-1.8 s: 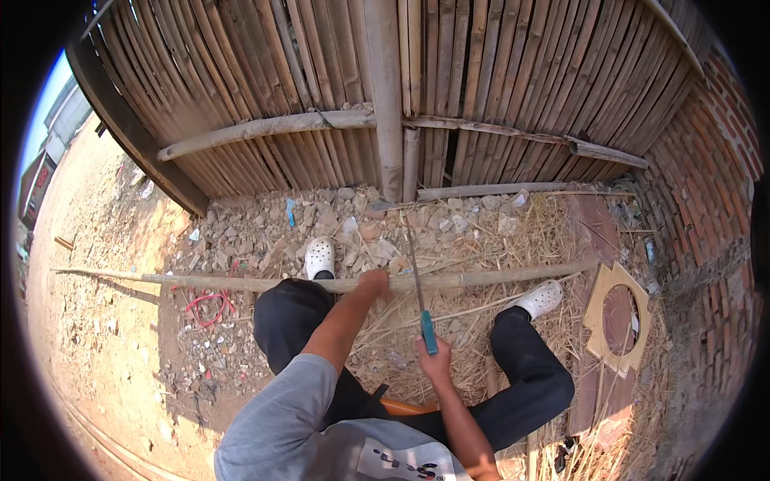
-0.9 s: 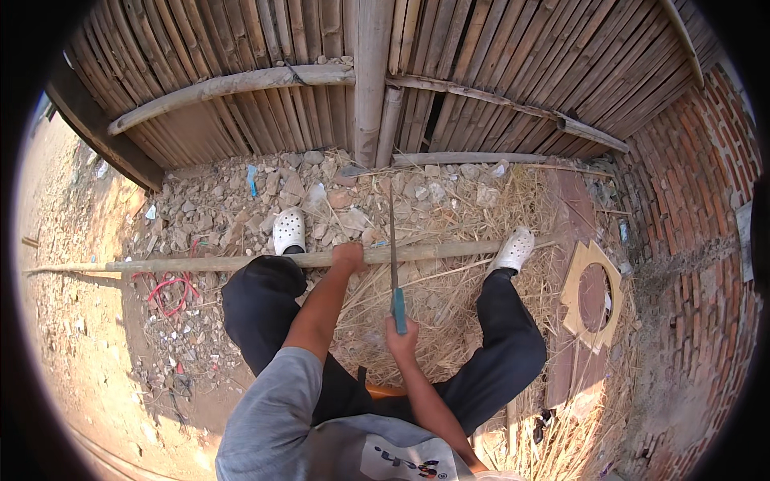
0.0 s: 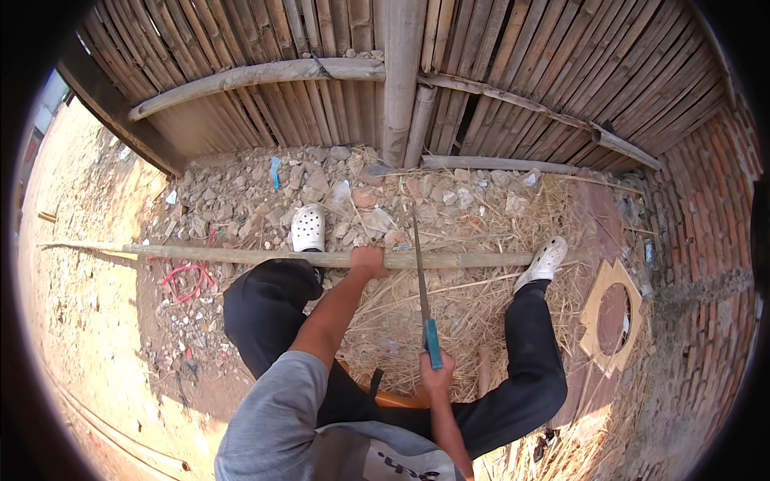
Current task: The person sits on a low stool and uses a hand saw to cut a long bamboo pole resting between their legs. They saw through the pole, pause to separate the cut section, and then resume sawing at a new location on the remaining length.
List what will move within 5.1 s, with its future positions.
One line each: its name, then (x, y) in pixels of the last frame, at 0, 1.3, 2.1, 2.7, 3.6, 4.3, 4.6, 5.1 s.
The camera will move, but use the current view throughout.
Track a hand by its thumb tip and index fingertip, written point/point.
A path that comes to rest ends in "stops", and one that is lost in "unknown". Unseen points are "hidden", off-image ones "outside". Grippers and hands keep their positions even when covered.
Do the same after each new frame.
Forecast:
hand saw with teal handle: (423, 298) (416, 295) (415, 292) (421, 323) (418, 327) (417, 278) (418, 324) (417, 324)
right hand: (423, 352)/(423, 357) (412, 351)/(413, 359) (411, 343)/(413, 352) (419, 384)/(420, 390) (413, 385)/(415, 395) (414, 330)/(414, 339) (412, 383)/(416, 394) (411, 380)/(412, 387)

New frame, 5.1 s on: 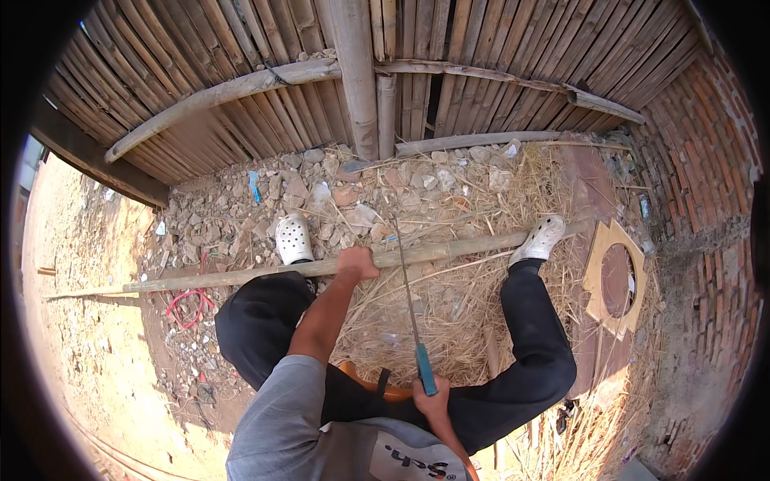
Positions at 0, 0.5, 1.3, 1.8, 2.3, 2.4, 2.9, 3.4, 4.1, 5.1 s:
hand saw with teal handle: (413, 315) (412, 307) (414, 324) (423, 332) (416, 318) (409, 284) (406, 274) (409, 293) (415, 319) (412, 317)
right hand: (415, 371)/(418, 379) (413, 361)/(416, 370) (419, 385)/(422, 393) (434, 392)/(437, 401) (419, 374)/(422, 382) (410, 343)/(413, 353) (407, 331)/(410, 341) (408, 347)/(411, 357) (421, 384)/(426, 394) (416, 379)/(422, 389)

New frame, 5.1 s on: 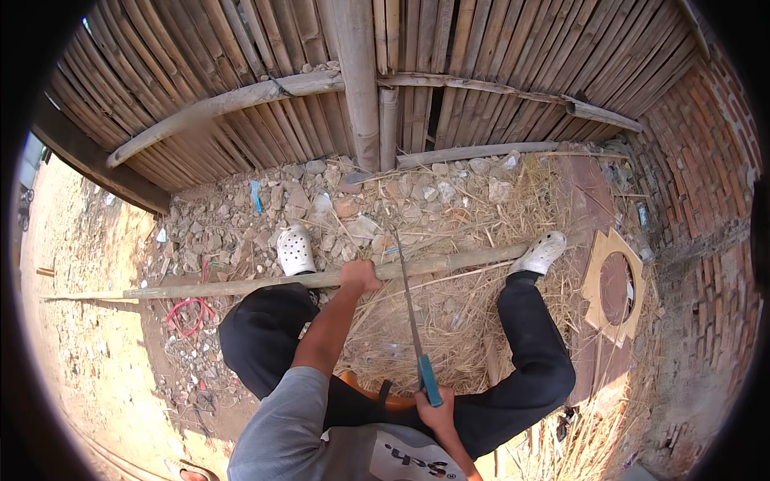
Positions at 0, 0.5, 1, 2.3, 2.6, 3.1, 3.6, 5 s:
hand saw with teal handle: (414, 327) (415, 326) (415, 331) (416, 333) (410, 293) (413, 289) (415, 328) (415, 342)
right hand: (418, 388)/(423, 397) (417, 385)/(422, 395) (417, 391)/(423, 401) (419, 393)/(423, 403) (410, 352)/(414, 361) (414, 347)/(418, 355) (417, 388)/(423, 396) (414, 401)/(420, 410)

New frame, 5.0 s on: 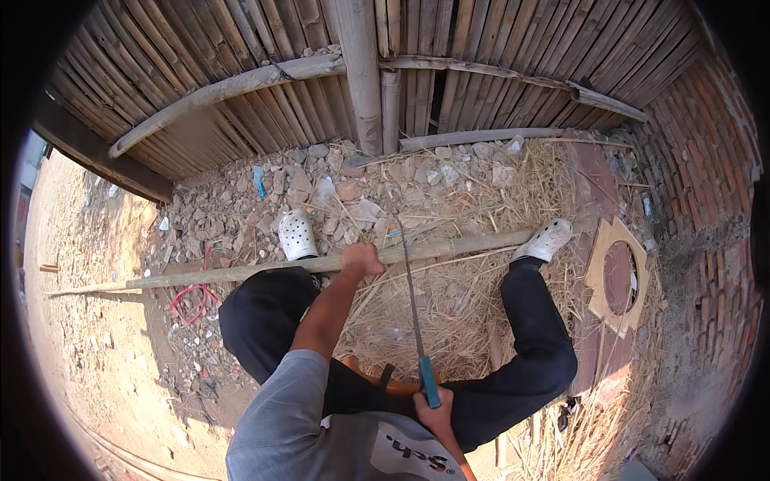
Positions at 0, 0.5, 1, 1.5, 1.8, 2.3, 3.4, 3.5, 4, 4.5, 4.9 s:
hand saw with teal handle: (416, 325) (418, 323) (418, 324) (415, 322) (408, 266) (411, 295) (415, 263) (414, 267) (416, 262) (417, 285) (422, 296)
right hand: (414, 385)/(420, 394) (422, 382)/(427, 391) (419, 393)/(425, 401) (416, 390)/(422, 398) (405, 318)/(412, 329) (412, 354)/(419, 364) (419, 295)/(421, 306) (418, 304)/(420, 315) (419, 287)/(421, 293) (419, 335)/(419, 345) (426, 352)/(427, 357)

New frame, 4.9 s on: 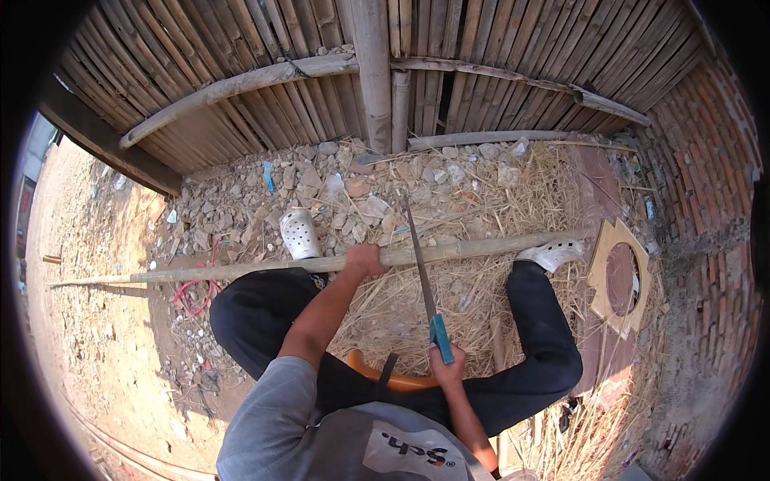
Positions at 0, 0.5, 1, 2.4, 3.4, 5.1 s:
hand saw with teal handle: (428, 291) (423, 294) (423, 302) (429, 299) (426, 308) (425, 304)
left hand: (384, 269)/(374, 257) (373, 273)/(369, 273) (380, 267)/(374, 260) (382, 251)/(375, 234) (386, 268)/(372, 255) (378, 260)/(375, 251)
right hand: (432, 347)/(432, 351) (432, 354)/(435, 365) (428, 360)/(429, 366) (436, 360)/(438, 370) (432, 369)/(434, 374) (429, 363)/(431, 366)

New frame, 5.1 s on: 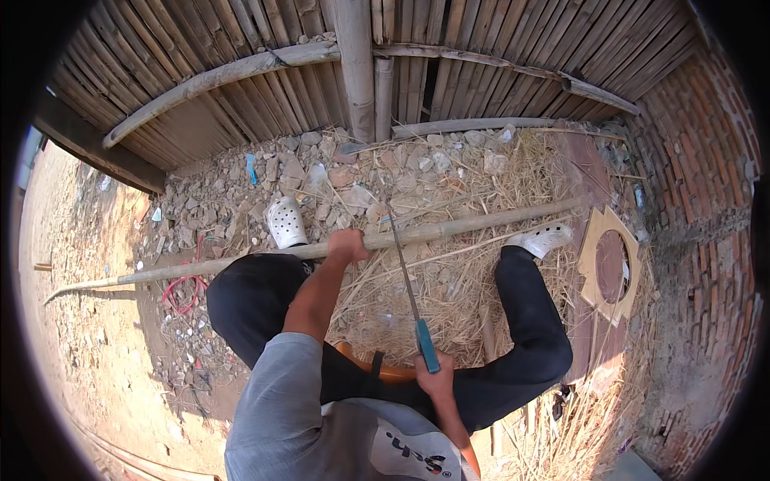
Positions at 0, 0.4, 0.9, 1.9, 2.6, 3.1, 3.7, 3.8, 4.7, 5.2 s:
hand saw with teal handle: (411, 296) (422, 296) (415, 311) (412, 308) (399, 269) (404, 294) (396, 256) (401, 281) (396, 291) (398, 279)
right hand: (418, 355)/(420, 358) (439, 352)/(439, 360) (425, 374)/(430, 378) (421, 374)/(422, 379) (408, 332)/(411, 341) (413, 346)/(415, 353) (400, 311)/(402, 318) (403, 332)/(405, 338) (392, 341)/(396, 348) (399, 327)/(404, 334)

